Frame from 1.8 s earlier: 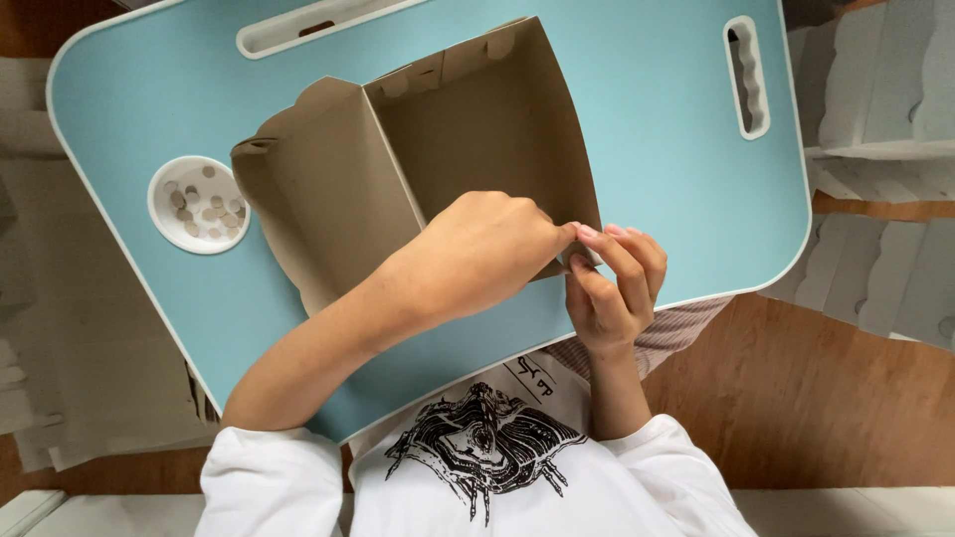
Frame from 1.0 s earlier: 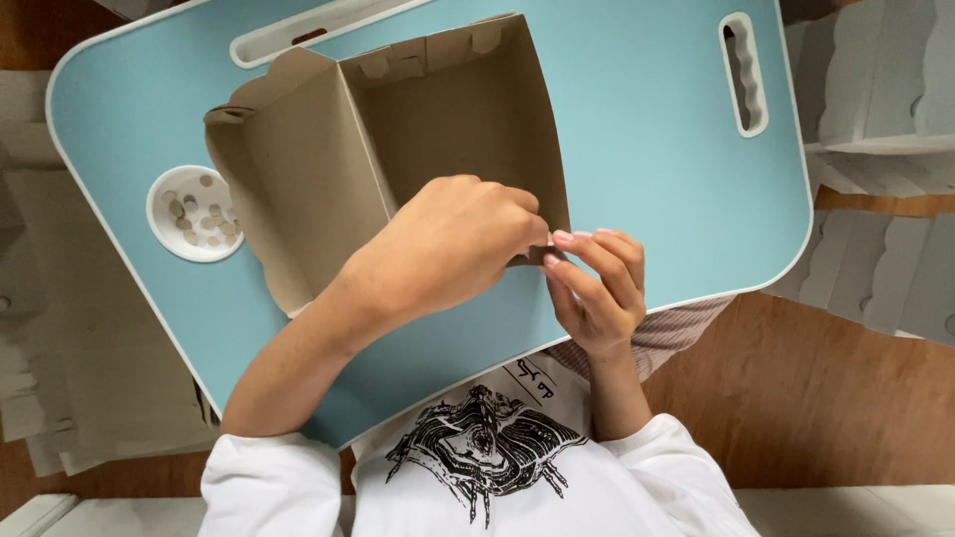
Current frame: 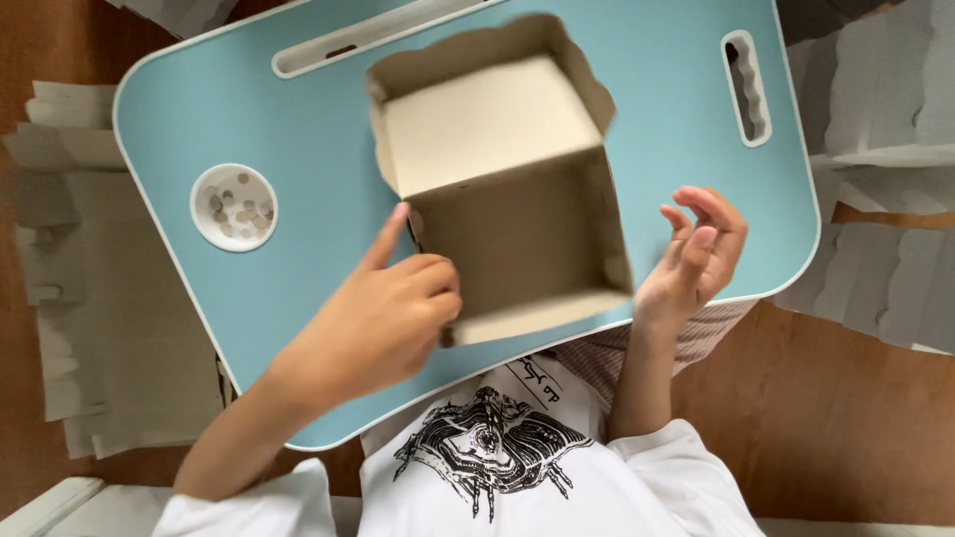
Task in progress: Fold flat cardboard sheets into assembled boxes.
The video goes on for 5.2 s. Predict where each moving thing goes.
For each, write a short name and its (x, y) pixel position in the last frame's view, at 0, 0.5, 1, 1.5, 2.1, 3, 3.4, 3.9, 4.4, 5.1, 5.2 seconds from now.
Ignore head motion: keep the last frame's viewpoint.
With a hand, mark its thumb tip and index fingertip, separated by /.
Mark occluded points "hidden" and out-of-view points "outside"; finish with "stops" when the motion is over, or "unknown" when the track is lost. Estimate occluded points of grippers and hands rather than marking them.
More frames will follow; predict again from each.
white cardboard box with scalloped lid: (500, 186) (505, 195) (508, 206) (507, 175) (533, 210) (530, 231) (521, 217) (522, 216) (532, 229) (528, 219) (526, 217)
left hand: (423, 314)/(428, 327) (375, 191)/(375, 134) (391, 172)/(410, 154) (393, 162)/(373, 92) (389, 184)/(422, 149) (413, 283)/(440, 259) (420, 287)/(432, 292) (413, 283)/(445, 292) (432, 301)/(453, 295) (427, 289)/(441, 289) (428, 288)/(445, 289)
right hand: (710, 228)/(697, 200) (631, 241)/(634, 161) (640, 217)/(619, 197) (622, 185)/(674, 109) (668, 188)/(652, 147) (661, 289)/(662, 247) (622, 274)/(626, 280) (642, 273)/(621, 281) (626, 290)/(629, 287) (592, 287)/(625, 280) (591, 281)/(622, 278)

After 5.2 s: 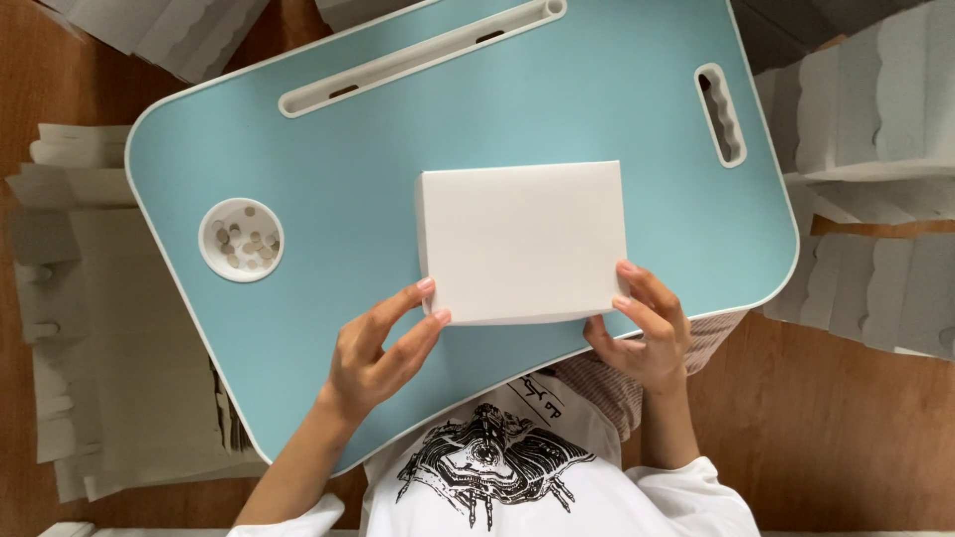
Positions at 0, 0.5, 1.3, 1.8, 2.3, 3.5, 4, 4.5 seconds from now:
white cardboard box with scalloped lid: (522, 243) (519, 239) (500, 198) (444, 50) (275, 121) outside hidden hidden
left hand: (432, 316)/(449, 316) (449, 330)/(447, 306) (455, 398)/(365, 394) (417, 272)/(349, 247) (372, 277)/(299, 263) (311, 317)/(243, 309) (219, 352)/(172, 351) (233, 329)/(215, 321)
right hand: (587, 303)/(617, 300) (598, 323)/(611, 294) (604, 264)/(607, 246) (510, 83)/(508, 6) (289, 59)/(270, 25) unknown

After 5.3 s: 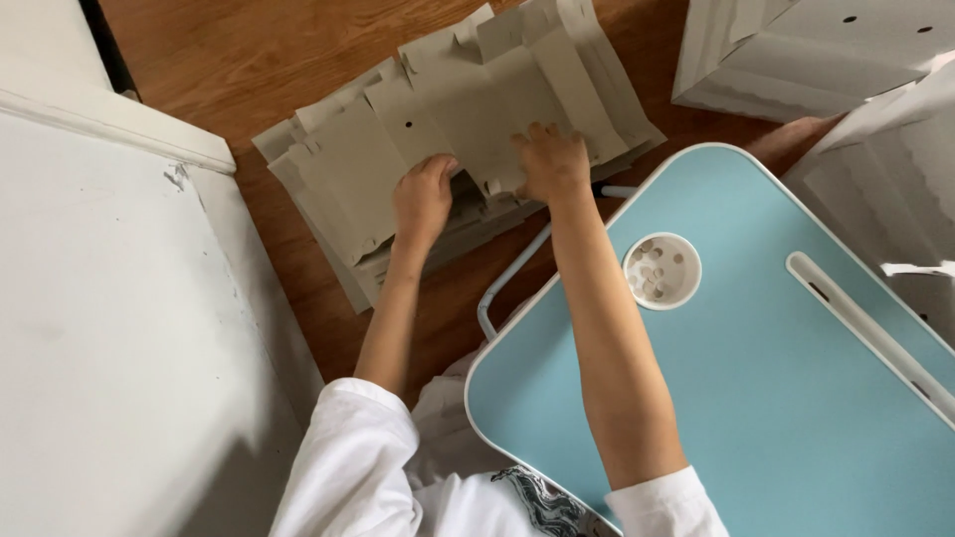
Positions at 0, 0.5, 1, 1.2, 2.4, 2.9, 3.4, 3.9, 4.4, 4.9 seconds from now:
flat die-cut cardboard sheet: (455, 137) (445, 135) (452, 131) (469, 117) (667, 242) outside outside outside outside outside
left hand: (447, 164)/(454, 166) (487, 202)/(480, 197) (455, 195)/(472, 174) (434, 190)/(453, 174) (531, 188)/(564, 183) (752, 211)/(789, 234) (813, 439)/(813, 415) outside/(852, 530) (813, 528)/(842, 457) (869, 417)/(870, 418)
right hand: (516, 194)/(513, 144) (514, 146)/(506, 151) (494, 165)/(493, 175) (489, 166)/(493, 170) (628, 380)/(621, 364) outside outside/(783, 515) outside/(813, 529) outside outside

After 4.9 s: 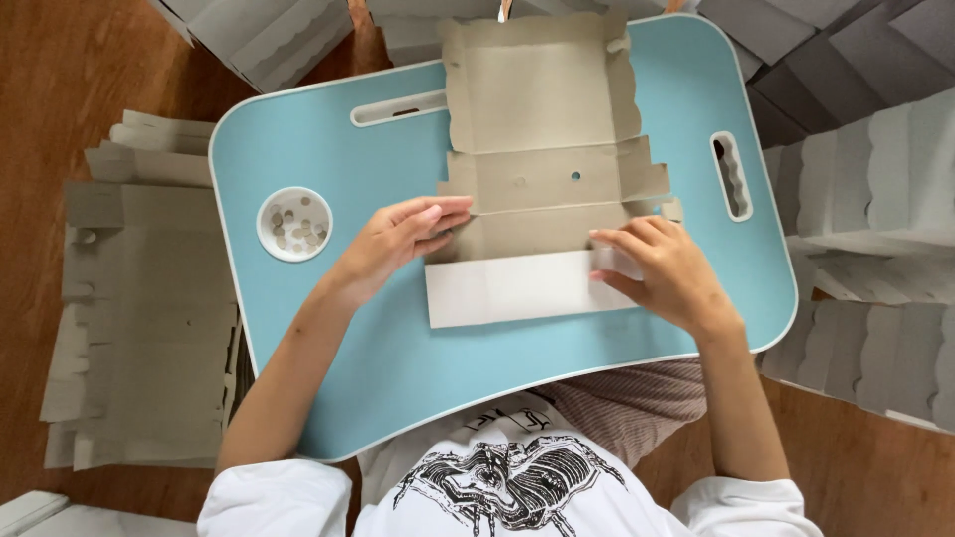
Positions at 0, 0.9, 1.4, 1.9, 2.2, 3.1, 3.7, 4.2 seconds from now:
left hand: (435, 210)/(463, 200) (501, 264)/(480, 203) (505, 270)/(456, 195) (504, 291)/(479, 203) (487, 283)/(475, 207) (489, 252)/(470, 188) (489, 268)/(465, 189) (388, 212)/(459, 216)
right hand: (598, 276)/(595, 241) (560, 276)/(554, 221) (549, 272)/(608, 208) (554, 272)/(595, 211) (552, 291)/(551, 238) (558, 295)/(570, 199) (559, 326)/(555, 252) (614, 277)/(632, 272)

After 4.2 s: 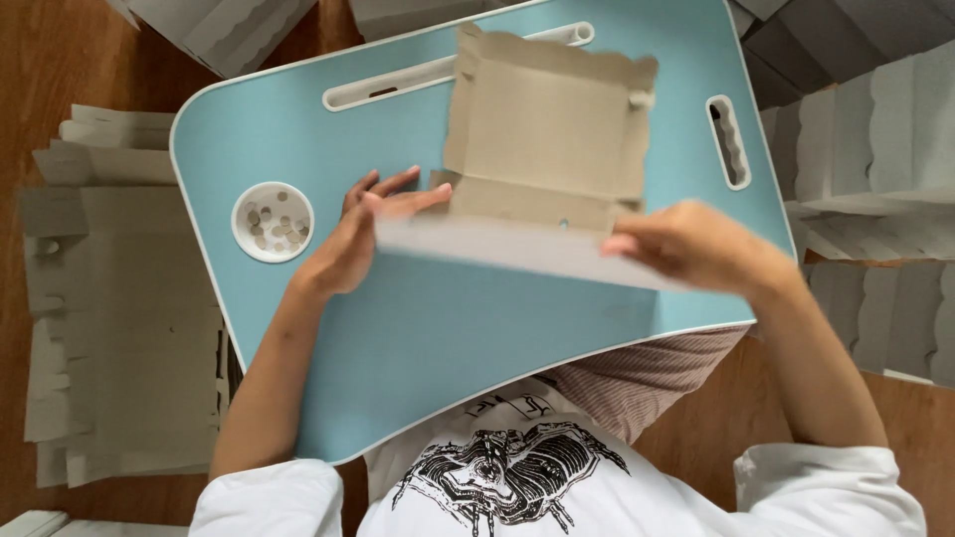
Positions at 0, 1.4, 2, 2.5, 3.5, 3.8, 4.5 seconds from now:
flat die-cut cardboard sheet: (540, 164) (528, 171) (530, 175) (530, 176) (572, 147) (567, 211) (550, 178)
left hand: (372, 205)/(447, 201) (472, 227)/(459, 163) (462, 213)/(451, 157) (531, 214)/(528, 156) (459, 176)/(462, 151) (456, 222)/(488, 213) (485, 185)/(450, 138)
right hand: (613, 255)/(631, 249) (573, 211)/(585, 151) (607, 198)/(606, 148) (533, 225)/(529, 165) (560, 233)/(593, 177) (605, 238)/(607, 255) (526, 248)/(545, 178)

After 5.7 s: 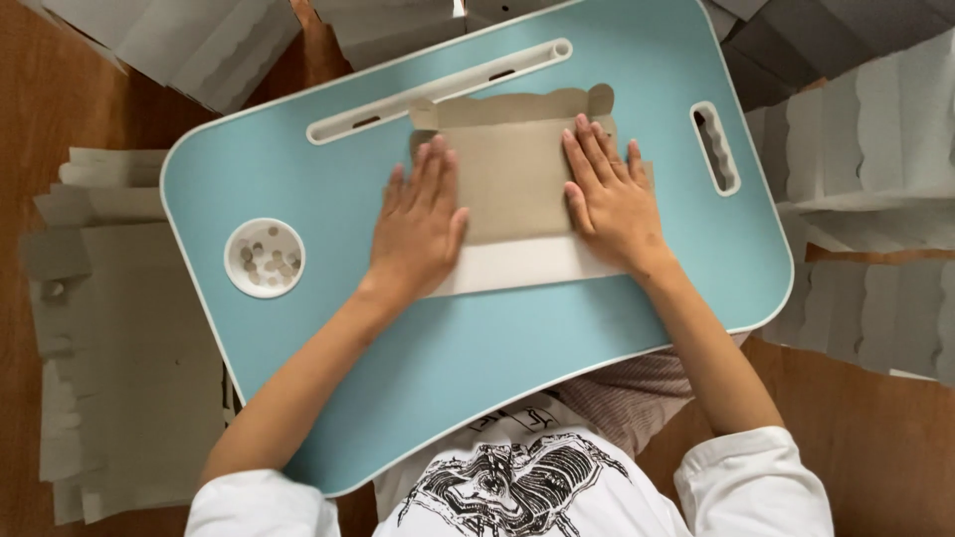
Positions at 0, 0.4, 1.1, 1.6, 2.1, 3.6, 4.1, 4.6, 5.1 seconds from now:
flat die-cut cardboard sheet: (516, 197) (520, 190) (522, 182) (519, 179) (523, 193) (520, 215) (520, 213) (516, 217) (468, 224)
left hand: (469, 211)/(457, 156) (501, 204)/(493, 142) (502, 186)/(460, 123) (479, 125)/(462, 72) (479, 135)/(468, 141) (499, 166)/(477, 108) (466, 151)/(459, 96) (508, 134)/(506, 82) (587, 148)/(596, 98)
right hand: (564, 187)/(564, 136) (498, 204)/(497, 148) (508, 178)/(494, 133) (552, 102)/(563, 63) (566, 135)/(576, 122) (563, 150)/(576, 100) (570, 138)/(577, 87) (525, 204)/(525, 141) (463, 347)/(470, 271)

